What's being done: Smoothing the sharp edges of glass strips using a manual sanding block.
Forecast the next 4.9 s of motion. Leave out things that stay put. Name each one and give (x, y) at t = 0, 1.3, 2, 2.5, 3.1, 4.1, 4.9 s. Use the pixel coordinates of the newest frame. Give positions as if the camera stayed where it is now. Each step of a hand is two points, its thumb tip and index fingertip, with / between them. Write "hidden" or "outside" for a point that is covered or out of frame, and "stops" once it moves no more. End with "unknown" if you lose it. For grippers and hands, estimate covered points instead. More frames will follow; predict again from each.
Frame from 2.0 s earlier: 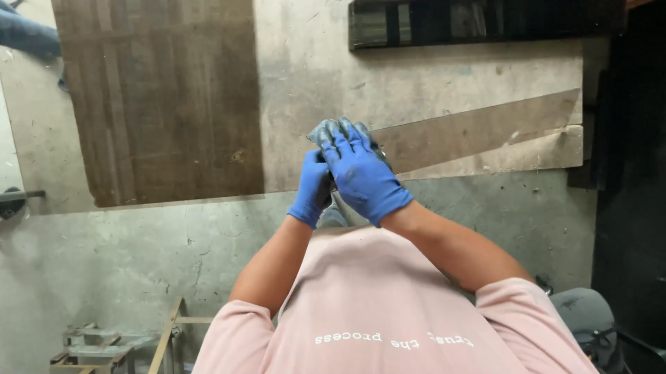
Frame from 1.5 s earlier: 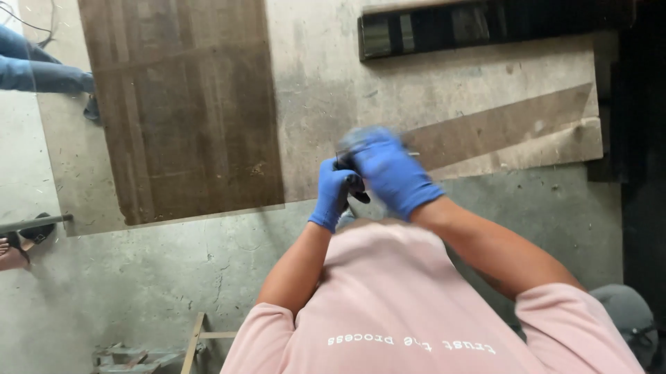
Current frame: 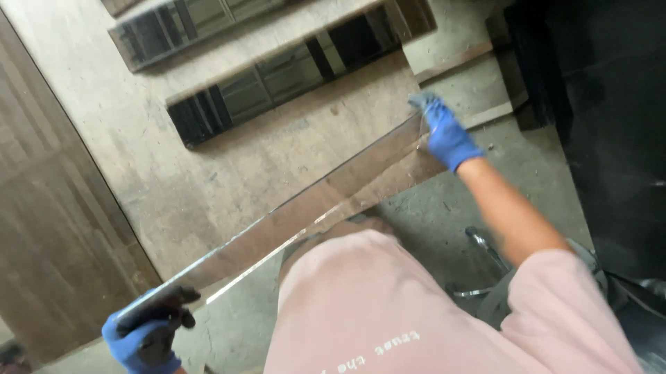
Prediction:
long tinted glass strip: (297, 216) (313, 221) (290, 241) (286, 282) (265, 281) (199, 306) (208, 280)
gray sanding block: (421, 105) (422, 118) (416, 129) (250, 260) (185, 276) (161, 331) outside
left hand: (172, 328)/(182, 294) (185, 335)/(194, 314) (195, 335)/(185, 315) (190, 319)/(177, 286) (173, 311)/(164, 311) (151, 345)/(96, 327) (158, 324)/(150, 330)
right hand: (431, 131)/(414, 96) (448, 141)/(414, 107) (431, 150)/(411, 125) (268, 273)/(241, 259) (209, 284)/(175, 280) (176, 334)/(151, 332) outside

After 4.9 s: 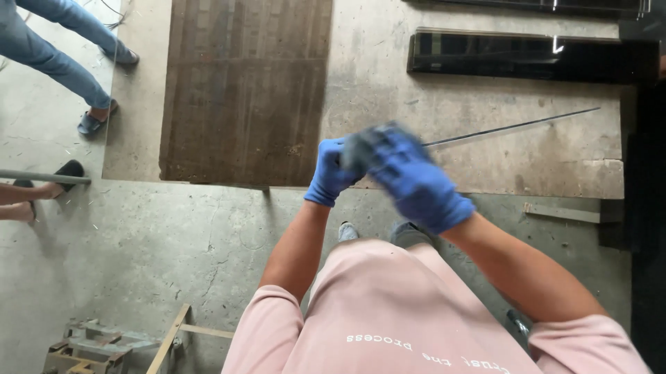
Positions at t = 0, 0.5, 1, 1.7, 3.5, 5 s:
long tinted glass strip: (468, 136) (479, 129) (481, 132) (500, 141) (465, 140) (442, 123)
gray sanding block: (366, 148) (384, 111) (388, 155) (414, 156) (606, 94) (424, 169)
left hand: (366, 165)/(357, 165) (368, 157)/(352, 161) (369, 159)/(358, 164) (387, 169)/(383, 168) (375, 162)/(370, 164) (334, 162)/(356, 147)
right hand: (383, 166)/(352, 159) (400, 123)/(380, 106) (397, 168)/(388, 152) (399, 178)/(389, 155) (603, 111)/(597, 91) (428, 183)/(413, 148)

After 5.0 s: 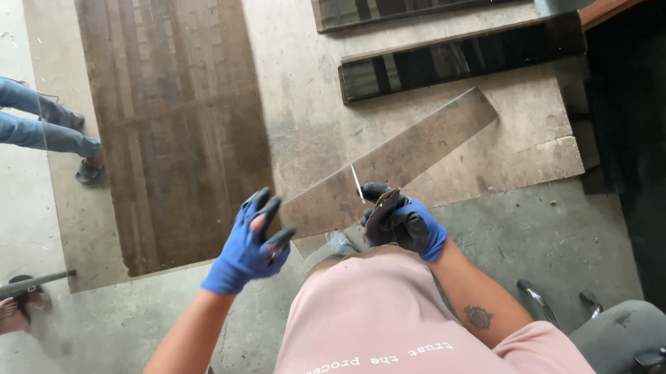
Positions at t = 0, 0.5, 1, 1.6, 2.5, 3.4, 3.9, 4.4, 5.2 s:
long tinted glass strip: (385, 166) (402, 167) (410, 177) (407, 170) (408, 173) (414, 166) (426, 165) (437, 171) (437, 175)
gray sanding block: (384, 208) (391, 209) (446, 169) (319, 200) (444, 133) (516, 95) (553, 100) (586, 83) (482, 154)
left hand: (287, 239)/(300, 228) (317, 231)/(334, 226) (325, 238)/(329, 225) (318, 235)/(317, 234) (326, 243)/(328, 228) (326, 227)/(330, 216) (341, 211)/(338, 219) (348, 217)/(344, 221) (331, 221)/(328, 196)
right hand: (390, 223)/(369, 187) (396, 224)/(375, 190) (432, 194)/(431, 159) (318, 228)/(302, 210) (454, 143)/(435, 132) (526, 112)/(510, 92) (562, 113)/(548, 84) (589, 108)/(577, 77) (476, 177)/(453, 155)

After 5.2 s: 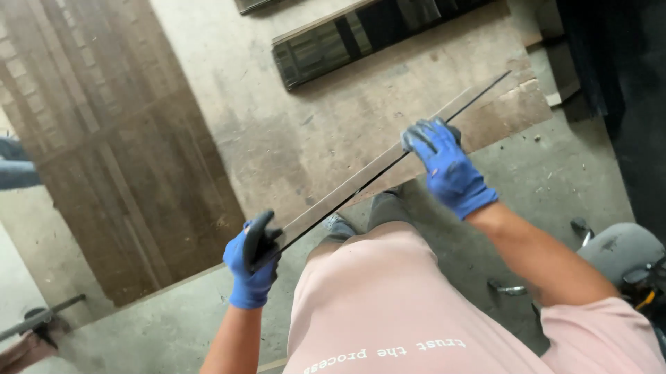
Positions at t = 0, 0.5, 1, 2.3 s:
long tinted glass strip: (380, 168) (358, 183) (346, 185) (363, 151)
gray sanding block: (425, 136) (292, 240) (260, 248) (496, 69)
left hand: (277, 239)/(268, 214) (268, 235)/(240, 197) (269, 236)/(231, 191) (255, 219)/(251, 211)
right hand: (423, 161)/(395, 142) (299, 257)/(269, 244) (268, 272)/(238, 257) (505, 86)/(485, 64)

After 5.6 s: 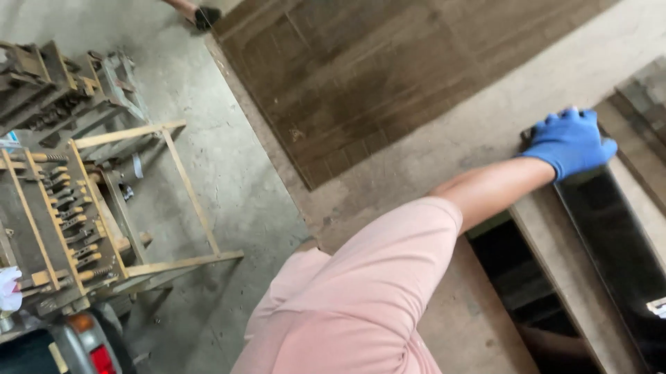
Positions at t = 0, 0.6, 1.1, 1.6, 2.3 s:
left hand: (614, 144)/(591, 122) (521, 162)/(516, 140) (477, 199)/(484, 175) (558, 220)/(585, 185) (560, 207)/(604, 192)

